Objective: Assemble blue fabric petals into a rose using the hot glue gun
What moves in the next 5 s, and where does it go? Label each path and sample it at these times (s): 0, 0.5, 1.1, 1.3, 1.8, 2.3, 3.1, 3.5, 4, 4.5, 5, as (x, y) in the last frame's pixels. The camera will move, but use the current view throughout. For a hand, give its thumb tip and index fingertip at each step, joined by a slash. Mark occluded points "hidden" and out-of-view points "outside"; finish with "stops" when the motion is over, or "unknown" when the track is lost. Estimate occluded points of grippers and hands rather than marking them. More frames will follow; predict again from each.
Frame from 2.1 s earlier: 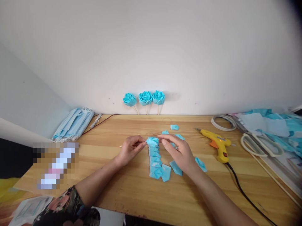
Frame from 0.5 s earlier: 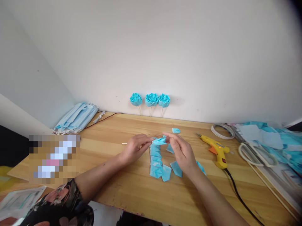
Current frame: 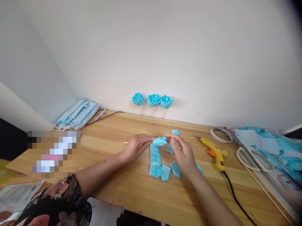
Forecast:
left hand: (153, 143)/(157, 141) (152, 143)/(156, 143) (153, 144)/(157, 143) (154, 144)/(157, 144) (152, 141)/(156, 140) (156, 148)/(157, 142) (152, 142)/(153, 143) (151, 141)/(154, 141) (154, 146)/(155, 139) (152, 141)/(153, 142) (152, 142)/(153, 142)
right hand: (170, 139)/(164, 137) (175, 138)/(166, 137) (163, 143)/(161, 144) (164, 142)/(162, 144) (169, 137)/(167, 130) (162, 144)/(159, 134) (162, 142)/(162, 131) (167, 138)/(165, 133) (165, 139)/(163, 137) (167, 140)/(165, 142) (165, 143)/(165, 146)

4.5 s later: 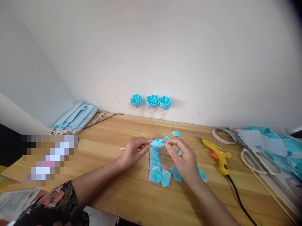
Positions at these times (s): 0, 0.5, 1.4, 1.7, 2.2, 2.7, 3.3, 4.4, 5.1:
right hand: (167, 144)/(165, 146) (164, 147)/(164, 150) (170, 146)/(167, 145) (166, 149)/(164, 150) (162, 149)/(162, 152) (169, 145)/(167, 145) (165, 147)/(164, 150) stops

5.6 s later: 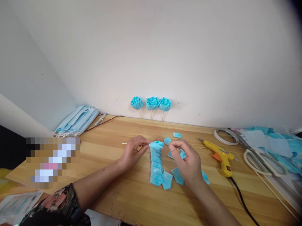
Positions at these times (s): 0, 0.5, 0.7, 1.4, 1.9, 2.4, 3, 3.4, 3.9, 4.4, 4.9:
right hand: (172, 145)/(170, 149) (163, 150)/(162, 151) (162, 150)/(162, 152) (162, 150)/(161, 150) (163, 151)/(163, 154) (166, 147)/(162, 146) (169, 146)/(166, 148) (162, 150)/(162, 152) (167, 146)/(165, 147) (169, 147)/(165, 148) (170, 145)/(170, 148)

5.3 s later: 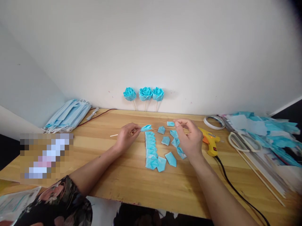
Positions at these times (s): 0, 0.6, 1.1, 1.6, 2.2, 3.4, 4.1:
wooden skewer with blue fabric bud: (145, 129) (140, 123) (138, 124) stops
strip of overlapping blue fabric petals: (151, 150) (151, 150) (151, 150) (151, 150) (147, 145) (156, 146) (153, 140)
left hand: (139, 130)/(140, 131) (133, 125)/(138, 123) (132, 125)/(136, 122) (134, 125)/(138, 122) (145, 129)/(144, 135) (158, 129)/(153, 136) (150, 126)/(149, 132)
right hand: (177, 123)/(175, 124) (162, 131)/(158, 132) (154, 131)/(154, 134) (153, 130)/(153, 131) (153, 124)/(150, 124) (158, 124)/(161, 131) (157, 124)/(157, 131)

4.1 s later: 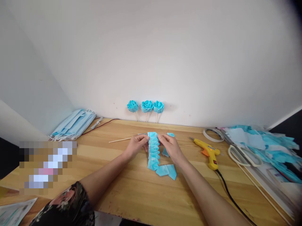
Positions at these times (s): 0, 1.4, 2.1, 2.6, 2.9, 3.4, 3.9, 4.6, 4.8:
right hand: (157, 135)/(157, 142) (159, 135)/(162, 144) (154, 138)/(160, 146) (156, 138)/(162, 146) (155, 137)/(161, 146) (156, 138)/(162, 147) (156, 138)/(161, 146) (157, 137)/(159, 146) (154, 139)/(157, 146)

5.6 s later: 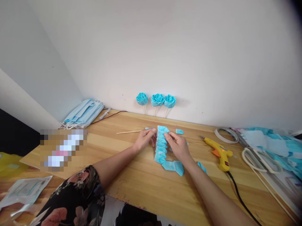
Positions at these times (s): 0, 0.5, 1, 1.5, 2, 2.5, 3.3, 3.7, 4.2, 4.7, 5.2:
left hand: (157, 128)/(156, 138) (156, 128)/(156, 138) (156, 129)/(155, 139) (161, 134)/(156, 141) (160, 133)/(156, 141) (159, 131)/(157, 140) (161, 133)/(157, 140) (161, 133)/(157, 140) (161, 134)/(157, 140) (158, 132)/(158, 141) (161, 134)/(158, 137)

